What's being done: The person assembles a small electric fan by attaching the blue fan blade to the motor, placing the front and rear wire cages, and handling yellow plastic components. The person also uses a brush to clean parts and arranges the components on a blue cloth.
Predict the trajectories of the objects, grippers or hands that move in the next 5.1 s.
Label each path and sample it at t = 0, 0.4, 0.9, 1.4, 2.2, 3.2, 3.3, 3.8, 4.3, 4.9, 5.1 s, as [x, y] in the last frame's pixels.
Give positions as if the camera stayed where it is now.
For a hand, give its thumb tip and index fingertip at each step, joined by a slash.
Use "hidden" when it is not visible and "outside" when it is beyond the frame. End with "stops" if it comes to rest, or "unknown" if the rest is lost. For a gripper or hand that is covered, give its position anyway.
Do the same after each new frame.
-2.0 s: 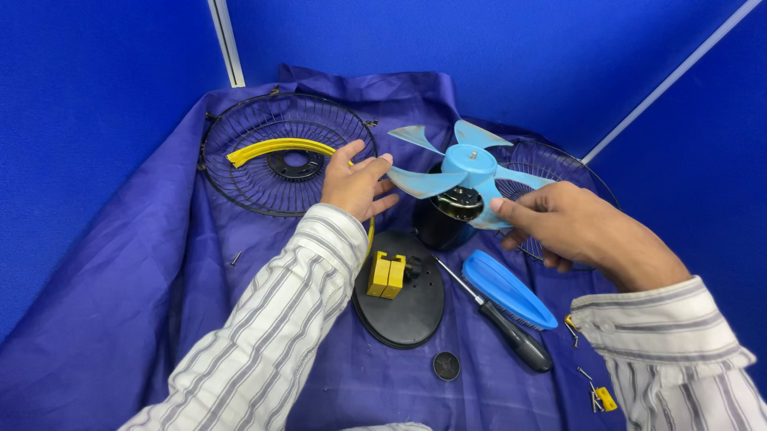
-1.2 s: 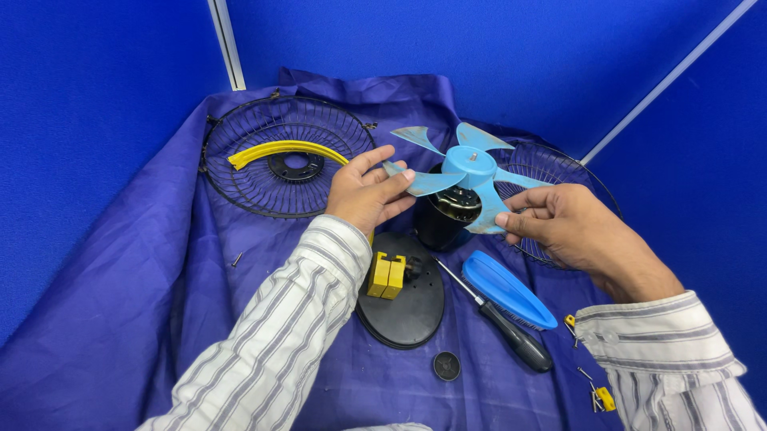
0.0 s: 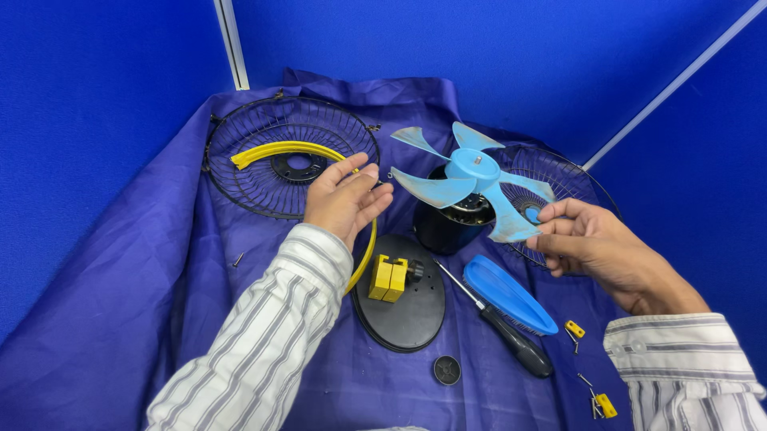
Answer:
yellow plastic hinge block with black knob: [389, 279] [389, 279] [380, 280] [449, 309] [482, 322] [486, 314] stops
curved yellow plastic strip: [374, 225] [374, 225] [374, 225] [371, 209] [357, 201] [336, 201] stops
blue scrub brush with white bristles: [509, 296] [509, 296] [509, 296] [509, 296] [509, 296] [509, 296] [509, 296] [509, 296] [509, 296] [508, 276] [519, 280]
left hand: [369, 172]/[365, 158] [367, 288]/[365, 248] [374, 325]/[379, 259] [353, 303]/[349, 263] [307, 286]/[321, 267] [255, 306]/[277, 281] [258, 303]/[279, 280] [261, 301]/[279, 280] [264, 301]/[278, 281] [270, 300]/[283, 281] [272, 296]/[283, 280]
right hand: [534, 235]/[537, 221] [484, 294]/[484, 273] [369, 317]/[386, 247] [433, 322]/[465, 296] [470, 345]/[495, 298] [393, 337]/[435, 263] [378, 341]/[420, 253] [368, 354]/[409, 258] [367, 349]/[408, 253] [512, 278]/[534, 265] [531, 275]/[542, 268]

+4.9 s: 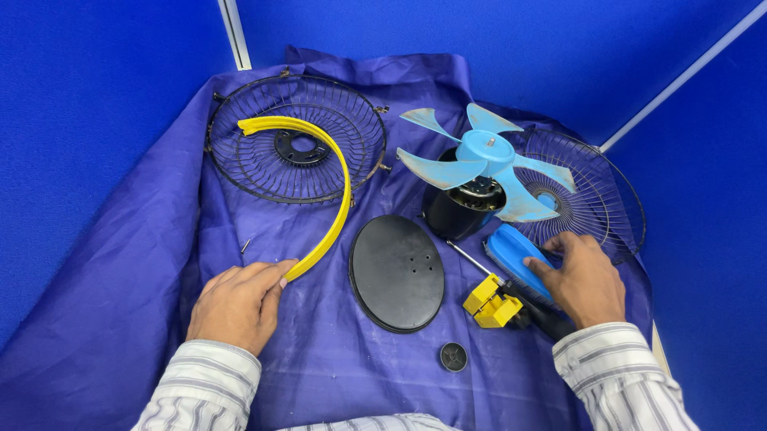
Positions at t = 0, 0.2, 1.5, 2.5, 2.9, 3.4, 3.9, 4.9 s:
black fan motor: [463, 205] [463, 205] [463, 205] [463, 205] [463, 205] [474, 198] [483, 192] [483, 192]
curved yellow plastic strip: [348, 182] [348, 182] [369, 194] stops
blue scrub brush with white bristles: [523, 261] [535, 266] [286, 185] [243, 103] [262, 112] stops
left hand: [278, 284]/[290, 264] [280, 281]/[290, 264] [285, 196]/[275, 164] [255, 119]/[216, 93] [360, 180]/[358, 155] [456, 222]/[442, 146] [428, 166]/[433, 115] [429, 127]/[418, 105]
right hand: [526, 263]/[550, 249] [547, 260]/[559, 252] [447, 231]/[442, 217] [472, 259]/[473, 237] [573, 245]/[566, 240] [464, 223]/[499, 152] [483, 229]/[507, 168] [544, 177]/[525, 163]

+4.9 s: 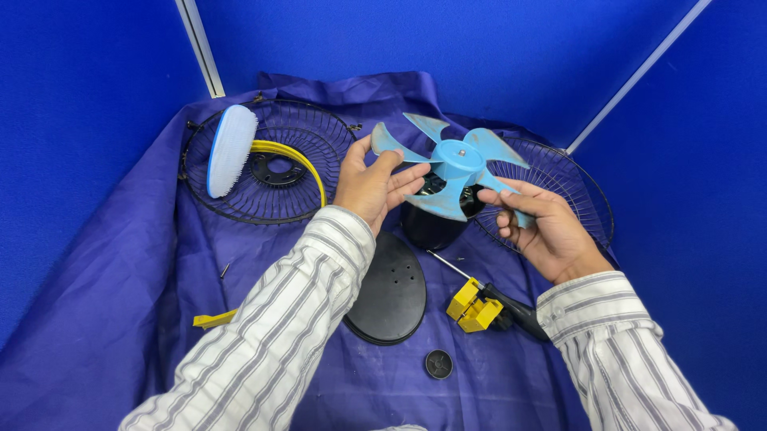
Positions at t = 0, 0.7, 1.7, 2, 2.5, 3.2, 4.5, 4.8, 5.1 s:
light blue fan blade: [458, 162] [588, 43] [546, 91] [562, 87] [485, 131] [464, 160] [463, 156] [453, 159] [455, 159]
black fan motor: [439, 218] [439, 218] [439, 218] [439, 218] [439, 218] [439, 218] [439, 218] [432, 196] [430, 177]
left hand: [396, 153]/[385, 133] [383, 119]/[378, 106] [390, 115]/[394, 81] [399, 131]/[392, 104] [383, 118]/[385, 115] [366, 145]/[348, 130] [381, 159]/[373, 135] [435, 238]/[405, 169] [444, 238]/[416, 163]
right hand: [508, 191]/[490, 180] [613, 105]/[602, 85] [596, 139]/[590, 117] [610, 146]/[593, 136] [550, 172]/[531, 172] [523, 189]/[511, 190] [454, 178]/[444, 138] [444, 180]/[442, 138] [435, 171]/[454, 137]

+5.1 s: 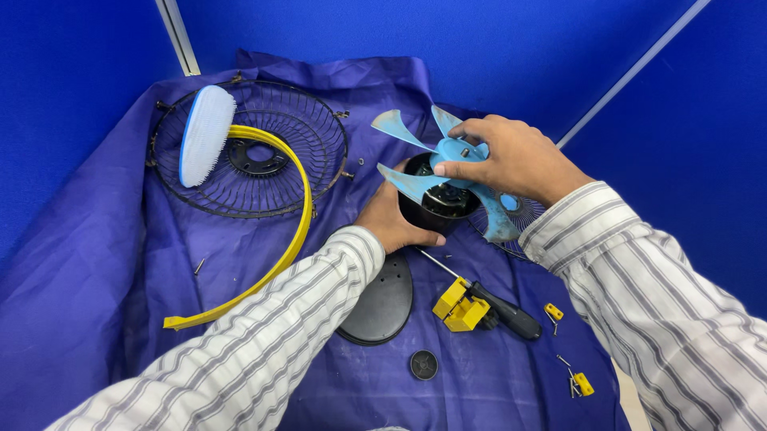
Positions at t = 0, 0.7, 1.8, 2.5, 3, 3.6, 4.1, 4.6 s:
light blue fan blade: [458, 160] [458, 161] [343, 64] [341, 98] [334, 143] [300, 139] [314, 159] [404, 198]
black fan motor: [436, 198] [431, 194] [344, 147] [341, 178] [316, 224] [298, 222] [298, 234] [380, 248]
black oval base plate: [378, 297] [378, 297] [374, 280] [449, 233] [437, 208] [409, 208] [395, 200] [376, 188]
left hand: [442, 244]/[416, 161] [449, 235]/[406, 161] [380, 177]/[295, 97] [377, 204]/[301, 133] [366, 247]/[282, 172] [351, 242]/[265, 170] [354, 267]/[271, 195] [417, 287]/[352, 204]
right hand: [437, 174]/[458, 136] [490, 130]/[498, 160] [350, 333]/[388, 235] [424, 263]/[478, 198] [457, 169]/[452, 175] [450, 215]/[423, 219] [455, 211]/[469, 186] [504, 249]/[507, 241]

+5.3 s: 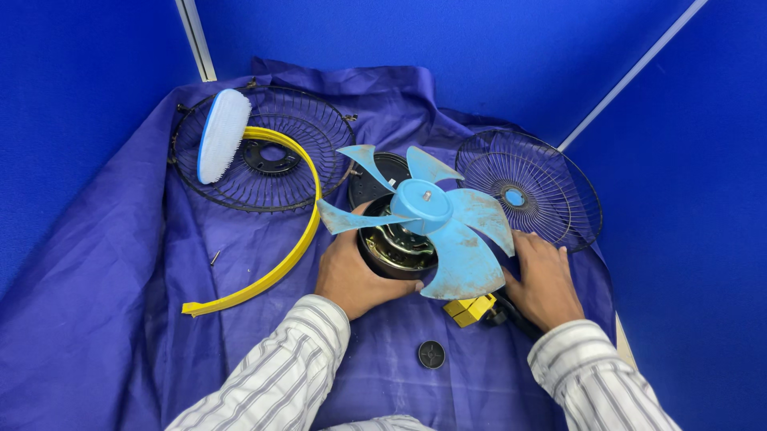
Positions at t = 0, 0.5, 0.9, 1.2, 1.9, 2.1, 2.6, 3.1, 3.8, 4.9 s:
light blue fan blade: [422, 206] [429, 212] [429, 212] [429, 212] [427, 212] [426, 210] [428, 212] [450, 175] [260, 107] [178, 110]
left hand: [418, 287]/[376, 201] [397, 291]/[360, 204] [259, 231]/[263, 190] [279, 234]/[273, 197] [359, 211]/[381, 206] [356, 215]/[380, 206] [377, 208]/[384, 197] [409, 184]/[391, 172] [215, 136]/[198, 136] [121, 141]/[99, 143]
right hand: [499, 270]/[514, 229] [499, 286]/[512, 249] [500, 293]/[506, 264] [521, 267]/[531, 237] [526, 247]/[520, 232] [527, 251]/[525, 235] [481, 206]/[475, 213] [488, 173]/[484, 196] [512, 225]/[519, 217] [411, 146]/[403, 130]

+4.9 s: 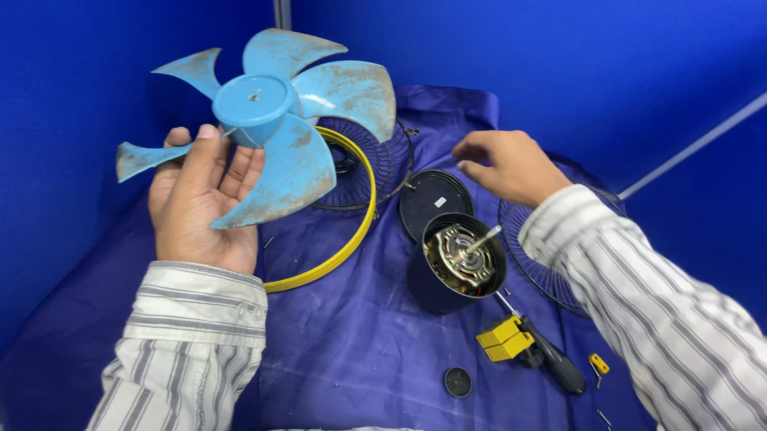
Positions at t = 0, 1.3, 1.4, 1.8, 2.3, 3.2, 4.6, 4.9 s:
light blue fan blade: [255, 108] [271, 119] [275, 121] [274, 127] [271, 126] [325, 111] [410, 168] [388, 194]
black wire cage with open center ring and clips: [338, 165] [454, 99] [464, 91] [455, 8] outside [485, 230] outside outside
left hand: [205, 130]/[187, 129] [224, 140]/[205, 138] [228, 143]/[209, 141] [226, 150]/[207, 148] [217, 153]/[199, 148] [266, 133]/[250, 125] [359, 186]/[341, 173] [339, 213]/[329, 198]
right hand: [464, 167]/[459, 151] [506, 116]/[487, 115] [527, 105]/[502, 109] [568, 36]/[554, 32] [589, 158]/[583, 161] [585, 313]/[570, 303] [618, 372]/[599, 372] [615, 387]/[592, 389]

